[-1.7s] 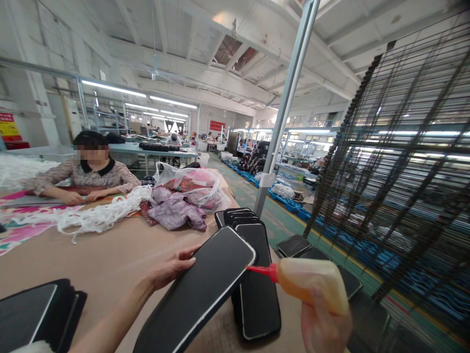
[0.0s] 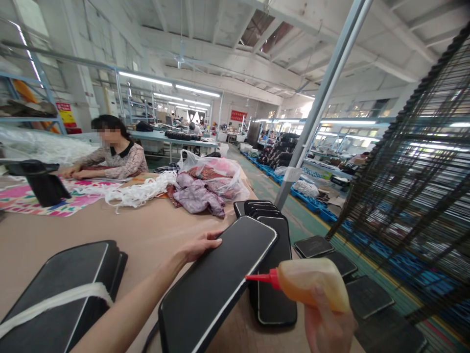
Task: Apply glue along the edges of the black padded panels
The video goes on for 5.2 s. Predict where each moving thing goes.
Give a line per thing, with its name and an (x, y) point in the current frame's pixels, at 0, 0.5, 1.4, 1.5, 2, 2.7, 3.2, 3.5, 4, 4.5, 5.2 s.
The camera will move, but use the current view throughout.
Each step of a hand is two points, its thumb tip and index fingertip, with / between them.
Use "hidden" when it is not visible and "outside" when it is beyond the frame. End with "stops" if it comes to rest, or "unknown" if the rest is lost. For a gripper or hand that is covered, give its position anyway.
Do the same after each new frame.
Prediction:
black padded panel: (217, 281) (219, 280) (218, 275) (219, 275) (220, 269) (217, 273) (212, 268) (216, 266) (220, 261) (214, 268) (219, 268)
glue bottle with red nozzle: (305, 281) (300, 286) (289, 291) (288, 292) (281, 299) (297, 258) (280, 288) (308, 244) (314, 243) (287, 262) (279, 254)
left hand: (225, 243)/(231, 233) (226, 241)/(231, 234) (224, 237)/(229, 230) (223, 236)/(229, 230) (222, 234)/(227, 228) (223, 233)/(227, 227) (220, 232)/(223, 223) (222, 234)/(224, 224) (221, 236)/(225, 224) (215, 245)/(223, 229) (213, 248)/(230, 223)
right hand: (314, 282)/(320, 272) (307, 286)/(315, 275) (293, 296)/(301, 282) (293, 296)/(300, 282) (285, 304)/(294, 290) (304, 258)/(311, 250) (296, 282)/(296, 273) (316, 244)/(322, 239) (325, 245)/(328, 239) (295, 270)/(293, 259) (285, 261)/(293, 249)

